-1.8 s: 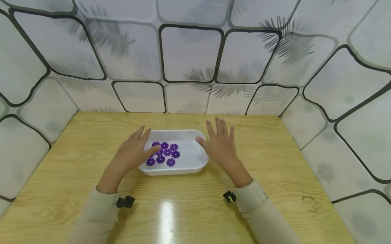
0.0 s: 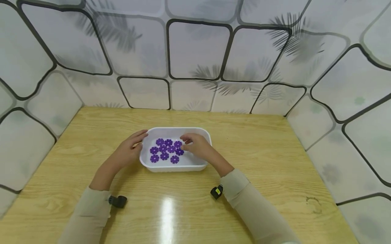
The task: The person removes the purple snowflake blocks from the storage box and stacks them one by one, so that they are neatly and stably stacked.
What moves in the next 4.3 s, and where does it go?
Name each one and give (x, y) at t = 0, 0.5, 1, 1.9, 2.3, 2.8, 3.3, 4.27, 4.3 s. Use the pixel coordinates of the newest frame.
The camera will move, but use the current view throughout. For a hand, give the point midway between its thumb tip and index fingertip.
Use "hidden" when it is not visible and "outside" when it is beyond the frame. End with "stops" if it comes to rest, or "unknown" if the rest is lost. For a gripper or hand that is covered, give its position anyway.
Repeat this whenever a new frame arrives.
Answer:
purple snowflake block: (180, 152) (180, 152) (179, 151) (179, 151) (178, 145) (179, 143) (179, 141) (204, 135) (206, 136)
right hand: (181, 142) (180, 150) (179, 152) (178, 152) (176, 147) (176, 143) (177, 141) (201, 136) (204, 136)

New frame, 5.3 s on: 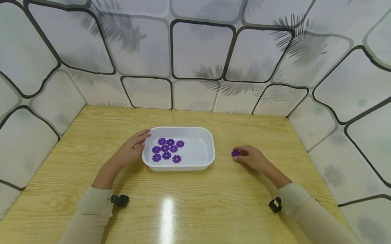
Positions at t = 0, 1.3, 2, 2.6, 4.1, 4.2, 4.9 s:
right hand: (233, 153) (214, 135) (182, 144) (176, 159) (174, 156) stops

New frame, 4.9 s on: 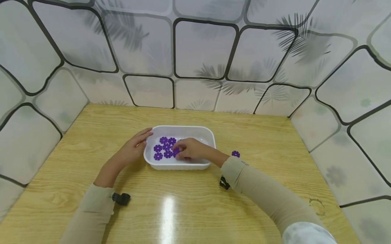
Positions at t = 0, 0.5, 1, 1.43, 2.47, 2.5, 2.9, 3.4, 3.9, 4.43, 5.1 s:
purple snowflake block: (177, 152) (175, 147) (176, 145) (181, 140) (227, 144) (229, 145) (238, 146) (238, 152) stops
right hand: (174, 154) (175, 148) (175, 146) (180, 141) (226, 144) (227, 144) (237, 147) (236, 152) (235, 154) (235, 153) (223, 136)

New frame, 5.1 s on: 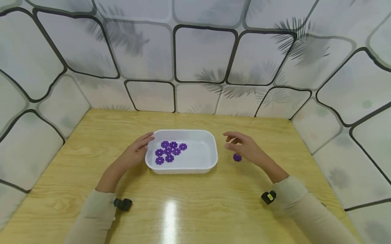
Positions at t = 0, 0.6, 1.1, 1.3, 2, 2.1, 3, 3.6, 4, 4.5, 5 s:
purple snowflake block: (183, 146) (183, 146) (183, 146) (183, 146) (183, 147) (183, 148) (181, 147) (183, 144) (191, 140) (206, 137) (231, 144)
right hand: (224, 139) (193, 143) (183, 144) (182, 145) (182, 147) (181, 147) (179, 150) (180, 145) (188, 141) (204, 138) (228, 144)

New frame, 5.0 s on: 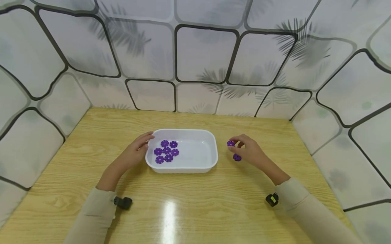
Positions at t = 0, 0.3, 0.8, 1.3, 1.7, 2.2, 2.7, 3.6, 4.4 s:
purple snowflake block: (231, 144) (237, 151) (237, 156) stops
right hand: (229, 144) (235, 152) (236, 156) (236, 157) (235, 156) (236, 154) (227, 143) (182, 140) (173, 152)

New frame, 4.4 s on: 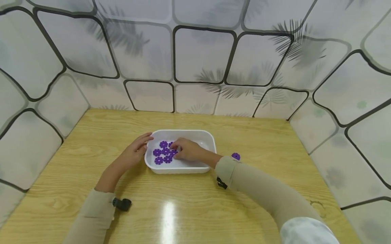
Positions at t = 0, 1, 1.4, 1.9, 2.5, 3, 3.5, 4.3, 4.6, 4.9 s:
purple snowflake block: (173, 153) (176, 152) (176, 146) (175, 149) (175, 148) (183, 142) (211, 140) (238, 152) (237, 155) (237, 155)
right hand: (172, 153) (173, 153) (174, 148) (173, 150) (174, 150) (182, 144) (210, 140) (237, 151) (237, 154) (236, 154)

